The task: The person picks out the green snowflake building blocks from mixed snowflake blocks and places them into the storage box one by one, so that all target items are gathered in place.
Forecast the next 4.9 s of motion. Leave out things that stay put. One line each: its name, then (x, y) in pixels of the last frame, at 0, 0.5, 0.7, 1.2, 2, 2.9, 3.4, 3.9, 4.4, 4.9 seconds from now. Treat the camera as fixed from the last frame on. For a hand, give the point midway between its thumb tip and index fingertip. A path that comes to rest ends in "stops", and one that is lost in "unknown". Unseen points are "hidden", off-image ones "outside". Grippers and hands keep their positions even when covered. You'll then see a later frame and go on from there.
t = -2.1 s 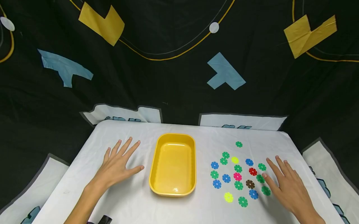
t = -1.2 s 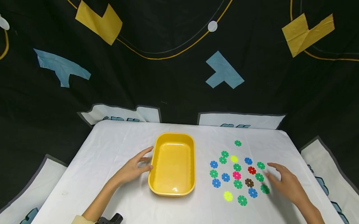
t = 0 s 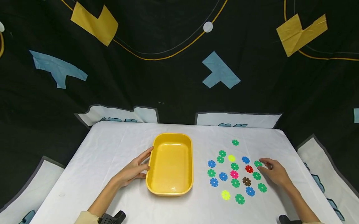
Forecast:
green snowflake block: (258, 164) (261, 165) (258, 162) (221, 161) (170, 171) (160, 180) stops
right hand: (254, 163) (258, 164) (254, 160) (218, 158) (167, 169) (158, 177) (156, 178) (178, 154) (223, 143) (232, 142)

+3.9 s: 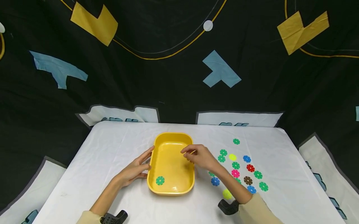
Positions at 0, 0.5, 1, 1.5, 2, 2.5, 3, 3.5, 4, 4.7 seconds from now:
green snowflake block: (236, 141) (236, 141) (236, 141) (236, 142) (237, 142) (233, 143) (211, 142) (181, 152) (166, 164) (162, 170)
right hand: (179, 154) (224, 143) (233, 141) (232, 142) (232, 142) (229, 141) (207, 140) (177, 149) (162, 161) (159, 168)

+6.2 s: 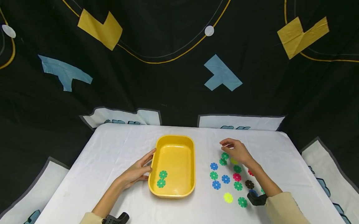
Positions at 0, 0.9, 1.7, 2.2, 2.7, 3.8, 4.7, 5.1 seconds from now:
green snowflake block: (225, 156) (225, 156) (225, 156) (227, 153) (207, 148) (167, 162) (164, 166) (164, 165)
right hand: (216, 145) (222, 153) (221, 155) (224, 153) (205, 147) (166, 160) (163, 163) (167, 156)

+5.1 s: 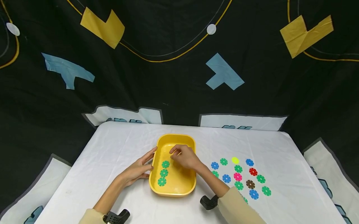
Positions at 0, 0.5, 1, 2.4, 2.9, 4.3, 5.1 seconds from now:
green snowflake block: (224, 162) (224, 162) (224, 162) (208, 151) (181, 147) (167, 155) (167, 156)
right hand: (168, 155) (198, 148) (219, 157) (203, 149) (178, 146) (165, 154) (188, 141)

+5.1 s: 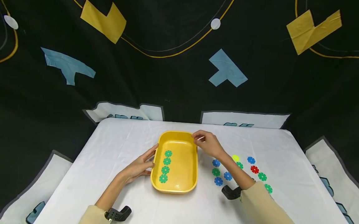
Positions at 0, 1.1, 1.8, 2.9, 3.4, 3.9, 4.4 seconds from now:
green snowflake block: (216, 172) (216, 172) (216, 172) (211, 159) (189, 147) (175, 144) (172, 146)
right hand: (189, 139) (211, 171) (210, 172) (206, 158) (185, 146) (172, 142) (171, 144)

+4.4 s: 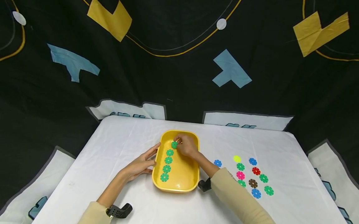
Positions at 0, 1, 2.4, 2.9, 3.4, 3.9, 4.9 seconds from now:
green snowflake block: (269, 190) (269, 190) (269, 190) (269, 190) (274, 192) (273, 191) (194, 164)
right hand: (173, 143) (170, 143) (266, 168) (262, 189) (266, 190) (265, 186) (191, 161)

